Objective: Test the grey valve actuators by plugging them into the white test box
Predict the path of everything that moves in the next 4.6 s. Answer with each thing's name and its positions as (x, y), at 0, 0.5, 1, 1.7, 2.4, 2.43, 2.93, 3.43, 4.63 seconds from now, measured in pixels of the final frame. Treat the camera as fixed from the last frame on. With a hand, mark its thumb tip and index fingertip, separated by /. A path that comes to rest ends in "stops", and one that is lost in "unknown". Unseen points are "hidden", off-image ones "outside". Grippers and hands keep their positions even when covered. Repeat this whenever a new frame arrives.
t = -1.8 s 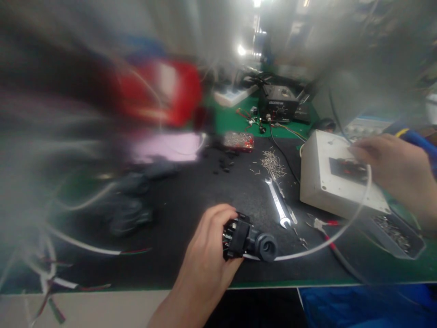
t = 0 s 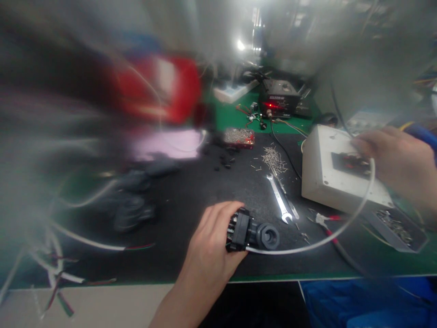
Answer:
right hand: (363, 147)/(362, 147) (361, 147)/(362, 148) (361, 146)/(361, 145) (356, 142)/(359, 143) (357, 144)/(358, 145) (357, 144)/(358, 145) (358, 143)/(358, 144) (357, 143)/(358, 143) (382, 159)/(368, 154)

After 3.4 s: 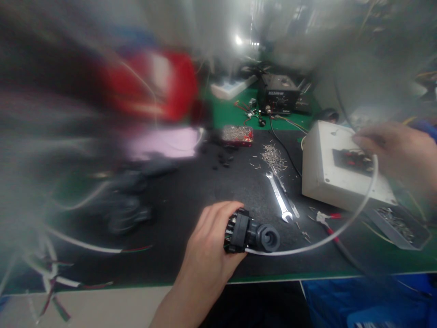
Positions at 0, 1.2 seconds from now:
left hand: (236, 239)/(244, 209) (409, 320)/outside
right hand: (359, 139)/(360, 139) (386, 156)/(371, 150)

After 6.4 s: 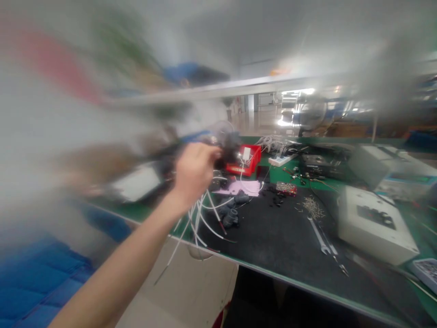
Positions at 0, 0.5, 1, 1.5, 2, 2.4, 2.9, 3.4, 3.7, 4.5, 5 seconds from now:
black actuator with exposed circuit board and white cable: (224, 149) (262, 231) (297, 196) (369, 175) (364, 180) (363, 180) (361, 178) stops
left hand: (212, 157)/(217, 154) (300, 234)/(283, 206) (315, 202)/(305, 201) (397, 184)/(386, 183) (390, 190)/(372, 176) (388, 192)/(371, 177) (388, 186)/(371, 177) (385, 187)/(366, 171) (386, 185)/(364, 168) (385, 188)/(367, 180) (380, 187)/(364, 165)

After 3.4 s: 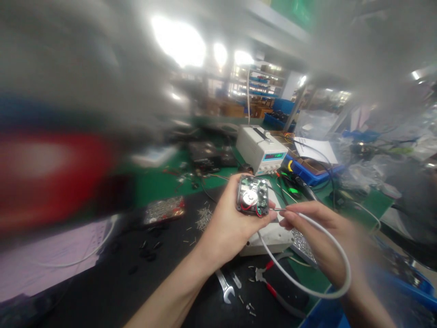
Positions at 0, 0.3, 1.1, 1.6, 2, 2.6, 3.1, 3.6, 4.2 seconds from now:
black actuator with exposed circuit board and white cable: (253, 196) (250, 194) (251, 197) (252, 196) (263, 207) (279, 249) (281, 252) (281, 255) (278, 257)
left hand: (282, 212)/(257, 182) (283, 210)/(255, 178) (283, 216)/(261, 198) (277, 212)/(255, 176) (280, 218)/(264, 187) (283, 265)/(283, 228) (280, 266)/(279, 232) (272, 262)/(277, 232) (267, 266)/(273, 228)
right hand: (286, 212)/(287, 212) (287, 214)/(289, 209) (297, 225)/(292, 221) (285, 218)/(286, 219) (288, 206)/(284, 208) (276, 200)/(277, 201) (274, 203)/(275, 203) (273, 202)/(274, 202) (269, 205)/(269, 203)

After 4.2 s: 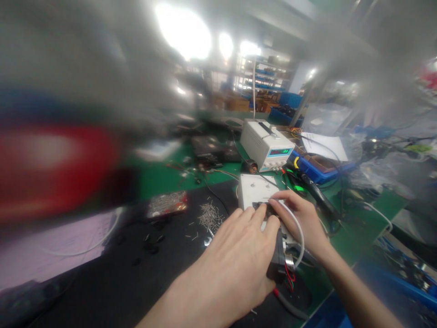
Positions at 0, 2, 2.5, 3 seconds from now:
black actuator with exposed circuit board and white cable: (282, 258) hidden hidden outside
left hand: (269, 266)/(277, 227) outside unknown

